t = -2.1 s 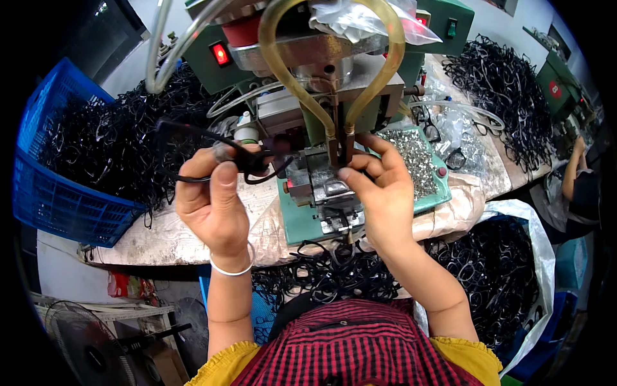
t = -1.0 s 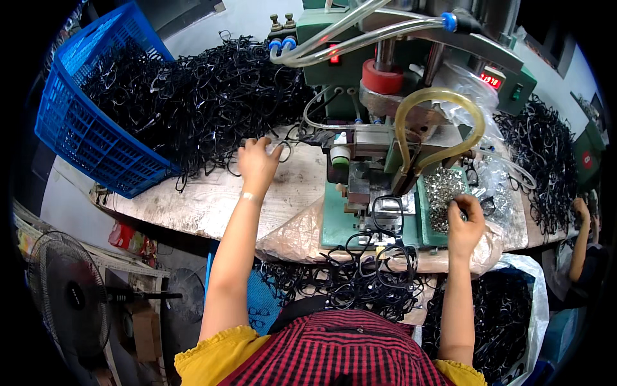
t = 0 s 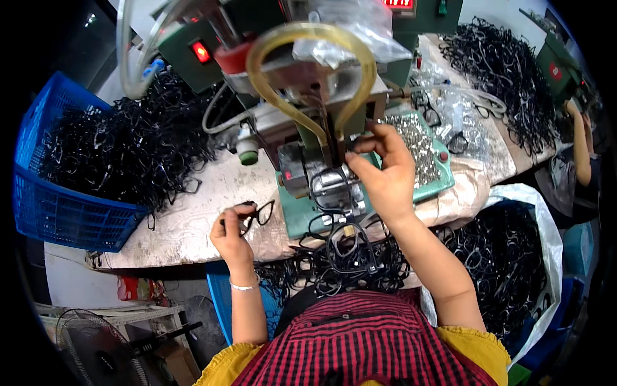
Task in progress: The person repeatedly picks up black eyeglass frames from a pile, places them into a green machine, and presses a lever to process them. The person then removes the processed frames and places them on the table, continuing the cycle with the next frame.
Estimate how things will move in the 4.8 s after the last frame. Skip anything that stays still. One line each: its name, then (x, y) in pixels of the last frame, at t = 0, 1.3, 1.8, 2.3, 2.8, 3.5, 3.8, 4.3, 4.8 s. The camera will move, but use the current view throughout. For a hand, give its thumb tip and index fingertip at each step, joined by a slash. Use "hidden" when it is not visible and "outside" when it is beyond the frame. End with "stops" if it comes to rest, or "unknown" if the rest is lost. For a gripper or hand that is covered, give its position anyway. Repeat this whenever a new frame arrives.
black eyeglass frame: (253, 216) (261, 271) (248, 283) (232, 297) (228, 302) (258, 301) (282, 299) (360, 284) (347, 217)
bunch of black eyeglass frames: (333, 270) (333, 270) (375, 279) hidden hidden hidden hidden hidden hidden
beige plastic sheet: (280, 246) (280, 246) (288, 282) (321, 278) (335, 274) (327, 259) stops
black eyeglass frame: hidden hidden (261, 323) (261, 323) (336, 286) hidden hidden hidden hidden
left hand: (229, 208)/(246, 211) (280, 272)/(281, 261) (254, 301)/(255, 291) (245, 298)/(247, 292) (241, 301)/(237, 295) (224, 284)/(223, 280) (204, 274)/(202, 269) (380, 301)/(369, 280) (390, 266)/(376, 237)
right hand: (350, 156)/(361, 129) (276, 298)/(259, 281) (386, 282)/(385, 250) (495, 295)/(502, 287) (354, 266)/(349, 256) (529, 240)/(535, 227) (494, 241)/(506, 225) (500, 233)/(504, 226) (418, 154)/(424, 149)

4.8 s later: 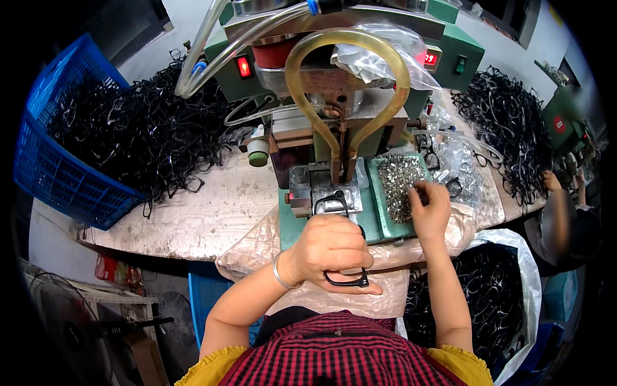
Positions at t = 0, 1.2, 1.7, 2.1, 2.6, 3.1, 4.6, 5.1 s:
black eyeglass frame: (342, 239) (265, 283) stops
black eyeglass frame: hidden hidden (230, 194) (223, 185) (185, 212) (242, 209) (338, 241) (340, 243)
left hand: (375, 287)/(366, 260) (204, 153)/(201, 157) (224, 176)/(228, 183) (229, 175)/(232, 173) (198, 204)/(195, 178) (208, 165)/(238, 183) (333, 205)/(358, 235) (191, 333)/(208, 329)
right hand: (412, 191)/(418, 187) (417, 197)/(416, 190) (359, 184)/(364, 164) (345, 190)/(360, 160) (343, 189)/(357, 162) (343, 189)/(357, 163) (404, 177)/(403, 170) (405, 184)/(406, 177)

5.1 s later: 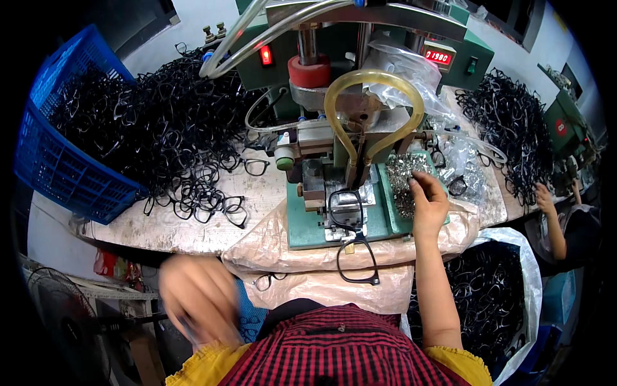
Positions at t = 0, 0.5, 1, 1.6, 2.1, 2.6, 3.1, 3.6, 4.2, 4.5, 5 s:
black eyeglass frame: hidden (220, 186) (252, 211) (265, 217) (231, 165) (344, 240) (351, 235) (354, 267) stops
black eyeglass frame: hidden hidden hidden hidden hidden hidden hidden hidden (220, 175) (255, 198) (262, 189)
left hand: (200, 332)/(218, 327) (225, 192)/(221, 189) (247, 201)/(260, 205) (274, 197)/(292, 198) (243, 137)/(264, 127) (356, 228)/(363, 244) (359, 218)/(372, 236) (161, 223)/(163, 220) (227, 160)/(225, 153) (250, 195)/(253, 190) (275, 204)/(277, 194)
right hand: (414, 182)/(414, 175) (434, 218)/(435, 211) (366, 183)/(379, 164) (351, 183)/(370, 152) (356, 185)/(379, 157) (414, 196)/(419, 186) (388, 170)/(392, 166) (426, 179)/(427, 171) (428, 215)/(429, 210) (363, 184)/(376, 165) (360, 201)/(378, 158)

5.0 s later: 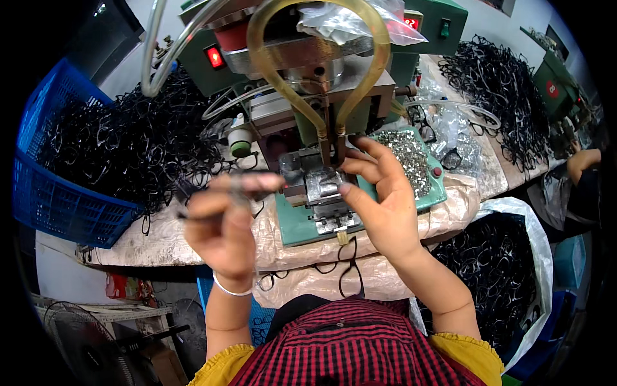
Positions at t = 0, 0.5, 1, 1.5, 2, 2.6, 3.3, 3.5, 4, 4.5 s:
black eyeglass frame: (227, 193) (336, 228) (342, 230) (342, 230) (342, 230) (342, 230) hidden hidden hidden hidden
black eyeglass frame: hidden hidden hidden (186, 200) (221, 191) (318, 238) (341, 230) stops
black eyeglass frame: hidden hidden hidden hidden hidden hidden hidden hidden (229, 178) (234, 199)
left hand: (243, 206)/(243, 196) (334, 236)/(339, 232) (197, 219)/(194, 206) (177, 192)/(186, 198) (219, 188)/(221, 187) (324, 243)/(324, 235) (235, 251)/(231, 245) (203, 198)/(201, 195) (234, 182)/(233, 179) (228, 201)/(230, 195)
right hand: (342, 189)/(357, 141) (391, 174)/(396, 169) (423, 164)/(425, 156) (448, 199)/(448, 193) (351, 168)/(360, 146) (363, 173)/(363, 150) (431, 164)/(430, 157) (408, 153)/(407, 147) (435, 202)/(434, 194) (349, 169)/(363, 143)

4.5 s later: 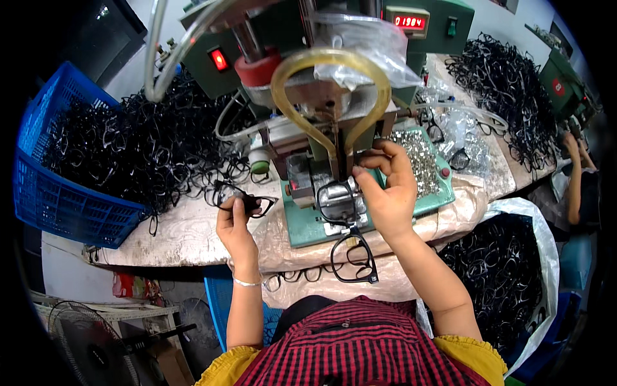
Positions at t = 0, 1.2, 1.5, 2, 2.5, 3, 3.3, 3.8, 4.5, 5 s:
black eyeglass frame: (241, 200) (349, 230) (349, 230) (349, 230) (349, 230) hidden hidden hidden hidden hidden
black eyeglass frame: hidden (250, 204) (247, 200) (223, 202) (238, 207) (330, 266) (346, 229) stops
black eyeglass frame: hidden hidden hidden hidden hidden hidden hidden hidden (200, 185) (234, 198)
left hand: (235, 202)/(238, 196) (240, 249)/(235, 234) (245, 203)/(244, 190) (219, 197)/(221, 201) (227, 202)/(238, 200) (329, 225)/(340, 238) (352, 212)/(362, 225) (270, 241)/(276, 236) (208, 193)/(212, 193) (230, 189)/(233, 189)
right hand: (357, 170)/(370, 143) (423, 164)/(424, 156) (416, 156)/(416, 150) (447, 195)/(446, 188) (356, 172)/(373, 140) (402, 178)/(404, 161) (409, 170)/(413, 164) (434, 164)/(430, 156) (454, 203)/(455, 197) (358, 166)/(368, 146)

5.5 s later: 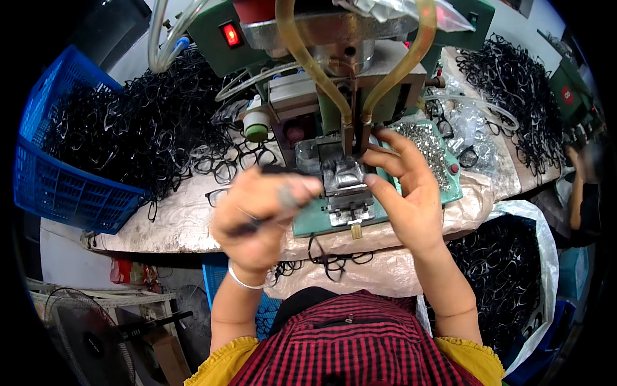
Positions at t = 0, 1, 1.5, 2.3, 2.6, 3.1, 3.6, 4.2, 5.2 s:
black eyeglass frame: (255, 217) (350, 228) (350, 228) (350, 228) hidden hidden hidden hidden hidden
black eyeglass frame: hidden hidden hidden (224, 169) (310, 226) (362, 221) (353, 223) stops
black eyeglass frame: hidden hidden hidden hidden hidden (219, 215) (229, 201) (231, 166) (314, 228)
left hand: (301, 209)/(297, 203) (216, 267)/(205, 262) (236, 167)/(236, 164) (218, 185)/(220, 165) (313, 218)/(322, 212) (356, 231)/(363, 223) (232, 210)/(233, 198) (226, 168)/(225, 163) (316, 235)/(320, 229)
right hand: (375, 174)/(379, 142) (429, 161)/(429, 154) (447, 194)/(447, 187) (359, 164)/(381, 124) (384, 171)/(388, 142) (427, 164)/(430, 159) (420, 159)/(422, 154) (424, 159)/(425, 151) (415, 198)/(423, 173)

